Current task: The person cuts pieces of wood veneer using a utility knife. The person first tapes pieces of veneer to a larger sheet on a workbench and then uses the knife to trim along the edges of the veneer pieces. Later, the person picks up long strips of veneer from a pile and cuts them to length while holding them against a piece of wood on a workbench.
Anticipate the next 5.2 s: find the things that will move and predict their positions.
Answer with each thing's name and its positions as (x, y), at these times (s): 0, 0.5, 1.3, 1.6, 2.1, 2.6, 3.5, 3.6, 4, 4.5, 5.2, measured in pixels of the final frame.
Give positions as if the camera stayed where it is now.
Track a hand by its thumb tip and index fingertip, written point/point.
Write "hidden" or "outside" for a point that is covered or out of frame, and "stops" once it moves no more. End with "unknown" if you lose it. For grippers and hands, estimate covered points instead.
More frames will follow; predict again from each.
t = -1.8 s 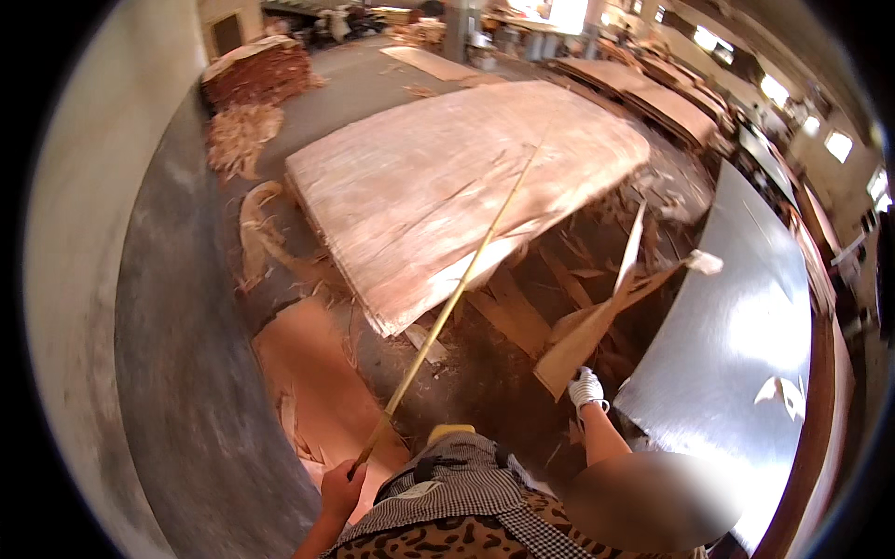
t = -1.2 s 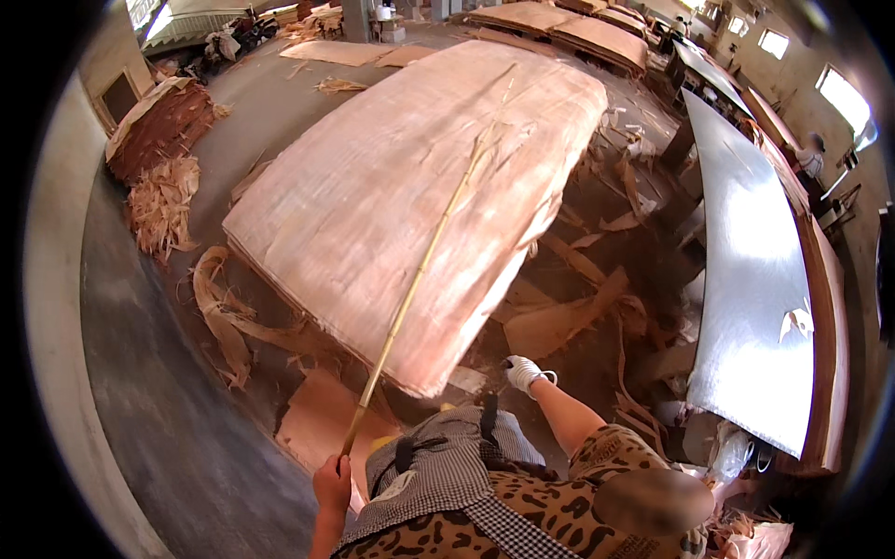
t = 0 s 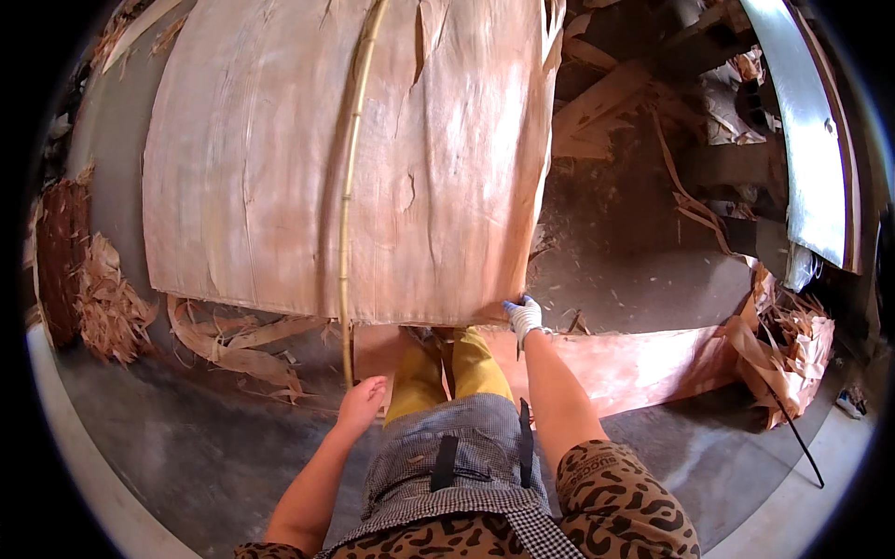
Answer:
long bamboo stick: (351, 161) (351, 161) (359, 324) (405, 69) (370, 75) (315, 319) (223, 92) (230, 88) (255, 81) (225, 117) (221, 99)
large torn veneer sheet: (350, 154) (341, 121) (254, 69) (256, 81) (238, 99) (185, 135) (120, 177) (123, 171) (108, 171) (144, 203) (177, 184)
dark utility knife: (519, 345) hidden hidden hidden hidden hidden (269, 418) (279, 420) (283, 426) (288, 433) (293, 410)
left hand: (383, 391)/(384, 381) (438, 314)/(424, 297) (251, 265)/(262, 266) (304, 286)/(309, 289) (288, 299)/(290, 301) (229, 368)/(232, 370) (193, 302)/(212, 304) (201, 296)/(218, 300) (219, 295)/(238, 307) (217, 277)/(227, 282) (199, 266)/(201, 271)
right hand: (501, 300)/(510, 299) (429, 333)/(428, 330) (335, 346)/(334, 339) (380, 339)/(394, 325) (345, 367)/(351, 368) (289, 338)/(302, 328) (254, 364)/(259, 370) (262, 361)/(266, 366) (322, 406)/(325, 400) (277, 380)/(287, 385) (287, 375)/(293, 380)

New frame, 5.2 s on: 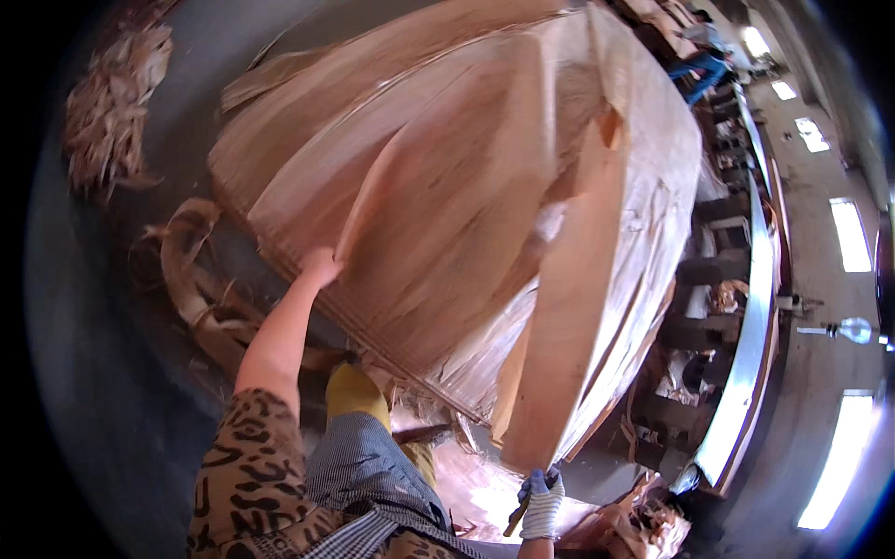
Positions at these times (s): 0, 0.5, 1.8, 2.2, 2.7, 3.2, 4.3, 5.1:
long bamboo stick: (613, 266) (669, 315) (744, 469) (745, 489) (760, 447) (755, 439) (762, 432) (701, 475)
large torn veneer sheet: (482, 224) (585, 199) (729, 427) (737, 421) (745, 373) (734, 358) (725, 354) (715, 354)
dark utility knife: (523, 496) (530, 530) outside (693, 543) (702, 504) (711, 477) (714, 474) (702, 462)
left hand: (348, 268)/(336, 268) (538, 403)/(525, 404) (731, 525)/(732, 521) (782, 475)/(786, 470) (755, 446)/(759, 445) (733, 444)/(733, 436) (680, 451)/(676, 448) (707, 451)/(714, 438)
right hand: (535, 471)/(540, 475) (555, 494)/(552, 499) (659, 558)/(657, 557) (703, 529)/(701, 532) (714, 489)/(712, 492) (715, 469)/(713, 472) (722, 462)/(720, 464) (702, 463)/(701, 461)

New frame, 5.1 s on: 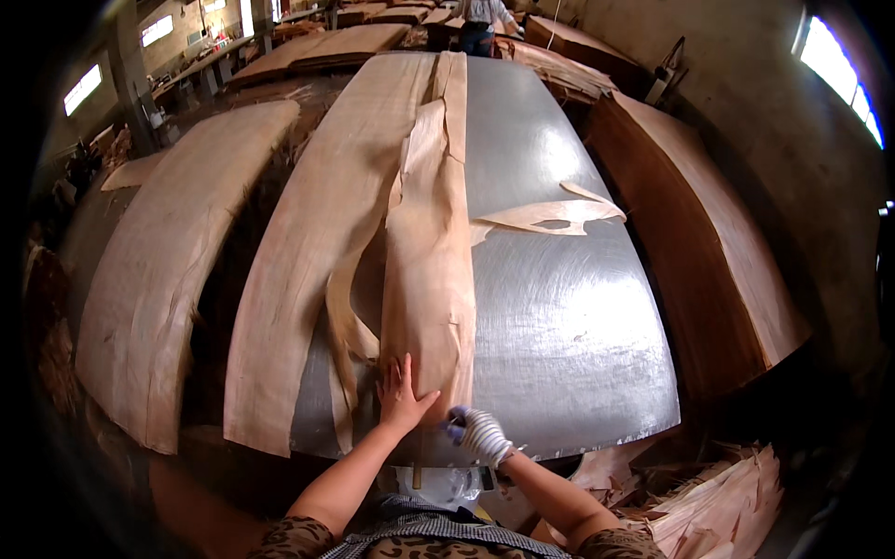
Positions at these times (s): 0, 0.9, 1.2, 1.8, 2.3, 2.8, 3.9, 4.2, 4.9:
long bamboo stick: (417, 477) (417, 477) (417, 477) (417, 477) (396, 434) (501, 257) (545, 214) (566, 218) (598, 230)
large torn veneer sheet: (378, 231) (368, 226) (368, 226) (368, 226) (337, 233) (390, 225) (412, 199) (425, 204) (433, 206)
small veneer scrap with hole: (548, 217) (559, 218) (580, 264) (613, 494) hidden hidden (573, 518) (573, 518) hidden
dark utility knife: (457, 423) (490, 228) (479, 261) (445, 359) (403, 476) (548, 438) (592, 433) (600, 431) (596, 471)
left hand: (434, 393)/(403, 357) (435, 418)/(406, 385) (432, 410)/(402, 378) (428, 394)/(407, 365) (240, 448)/(230, 448) (271, 420)/(267, 414) (260, 413)/(249, 402) (265, 417)/(259, 407) (408, 403)/(386, 389)
right hand: (446, 426)/(453, 421) (494, 229)/(494, 232) (574, 311)/(577, 303) (537, 491)/(537, 487) (404, 438)/(406, 441) (534, 430)/(540, 435) (580, 425)/(582, 429) (588, 425)/(590, 430) (600, 431)/(594, 437)

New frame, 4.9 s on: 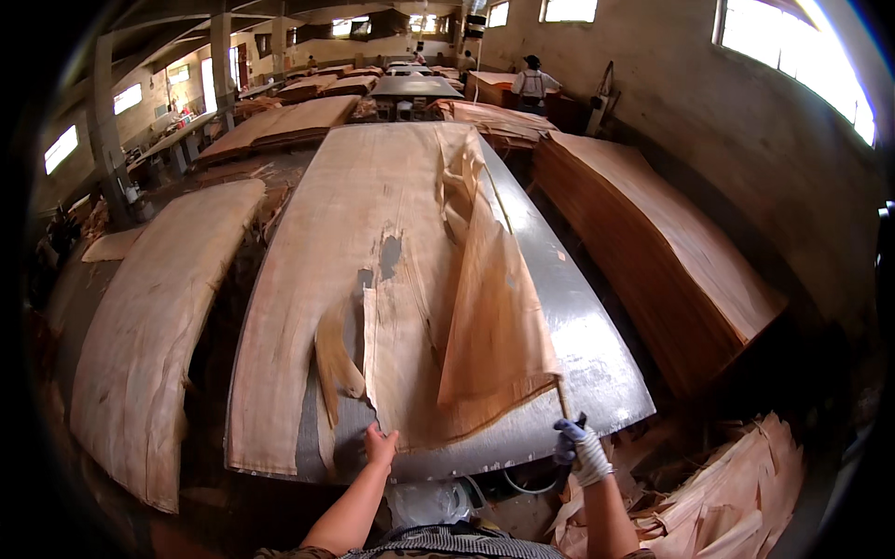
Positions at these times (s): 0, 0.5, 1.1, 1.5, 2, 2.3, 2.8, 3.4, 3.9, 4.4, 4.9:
long bamboo stick: (519, 252) (534, 426) (537, 311) (558, 302) (532, 283) (514, 292) (497, 296) (462, 280) (481, 264) (498, 265) (485, 257)
large torn veneer sheet: (399, 266) (408, 281) (426, 280) (458, 286) (439, 276) (443, 282) (426, 283) (386, 294) (387, 286) (410, 283) (398, 278)
dark utility knife: (569, 461) (542, 479) (556, 477) (568, 465) (581, 452) (571, 458) (554, 469) (526, 454) (557, 432) hidden hidden
left hand: (395, 436)/(374, 427) (445, 416)/(424, 408) (596, 364)/(588, 366) (567, 411)/(566, 406) (395, 445)/(374, 441) (377, 453)/(367, 450) (407, 442)/(400, 433) (244, 461)/(232, 458) (246, 451)/(233, 446) (258, 432)/(248, 431) (242, 433)/(235, 431)
right hand: (564, 424)/(560, 431) (529, 474)/(534, 479) (542, 470)/(544, 474) (583, 465)/(586, 465) (565, 450)/(568, 452) (560, 469)/(561, 469) (539, 467)/(540, 464) (523, 452)/(545, 432) (553, 429)/(582, 408) (571, 436)/(586, 428) (563, 419)/(577, 407)

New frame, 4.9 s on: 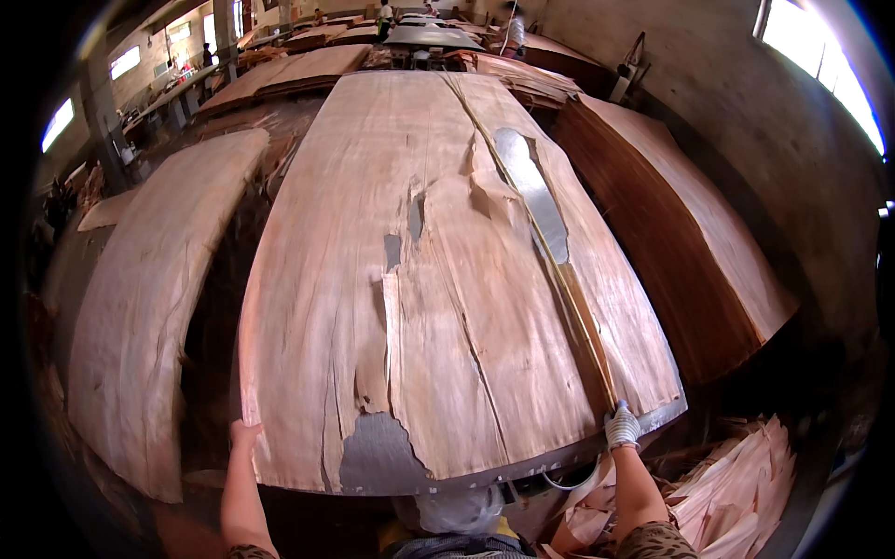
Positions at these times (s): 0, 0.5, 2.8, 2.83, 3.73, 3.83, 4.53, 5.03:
long bamboo stick: (538, 232) (548, 272) (610, 290) (608, 294) (506, 311) (508, 315) (480, 320) (426, 295)
large torn veneer sheet: (441, 252) (463, 276) (472, 285) (471, 286) (441, 295) (449, 288) (453, 267) (463, 261)
dark utility knife: hidden hidden (634, 460) (629, 464) (517, 496) (525, 497) (492, 509) (441, 488)
left hand: (258, 424)/(249, 421) (400, 455)/(388, 422) (394, 454)/(379, 442) (396, 453)/(382, 440) (265, 466)/(259, 461) (264, 451)/(259, 451) (275, 453)/(254, 437) (334, 463)/(322, 439)
right hand: (609, 415)/(623, 403) (584, 458)/(593, 453) (632, 459)/(637, 459) (629, 461)/(633, 462) (516, 493)/(516, 497) (519, 495)/(516, 500) (487, 505)/(496, 508) (431, 477)/(439, 475)

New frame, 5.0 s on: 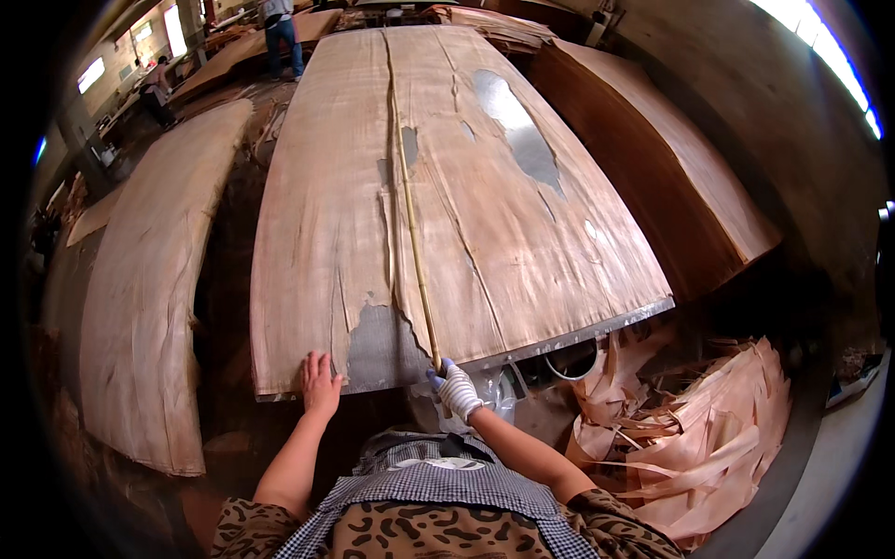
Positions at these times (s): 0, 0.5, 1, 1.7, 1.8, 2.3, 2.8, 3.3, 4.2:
long bamboo stick: (408, 196) (420, 185) (380, 197) (380, 197) (380, 197) (380, 197) (381, 178) (366, 170) (413, 188)
dark utility knife: (442, 384) (462, 352) (452, 384) (549, 448) (560, 455) (606, 479) (581, 462) (546, 457) (604, 473)
left hand: (337, 380)/(323, 356) (348, 390)/(331, 362) (343, 389)/(327, 360) (483, 408)/(498, 383) (505, 423)/(522, 399) (450, 398)/(445, 378) (378, 380)/(360, 368) (370, 361)/(371, 369) (423, 381)/(405, 363)
right hand: (431, 374)/(438, 372) (457, 347)/(466, 343) (454, 395)/(452, 386) (588, 473)/(587, 468) (614, 485)/(611, 483) (607, 475)/(605, 471) (582, 460)/(577, 455) (548, 457)/(544, 449) (602, 472)/(599, 467)

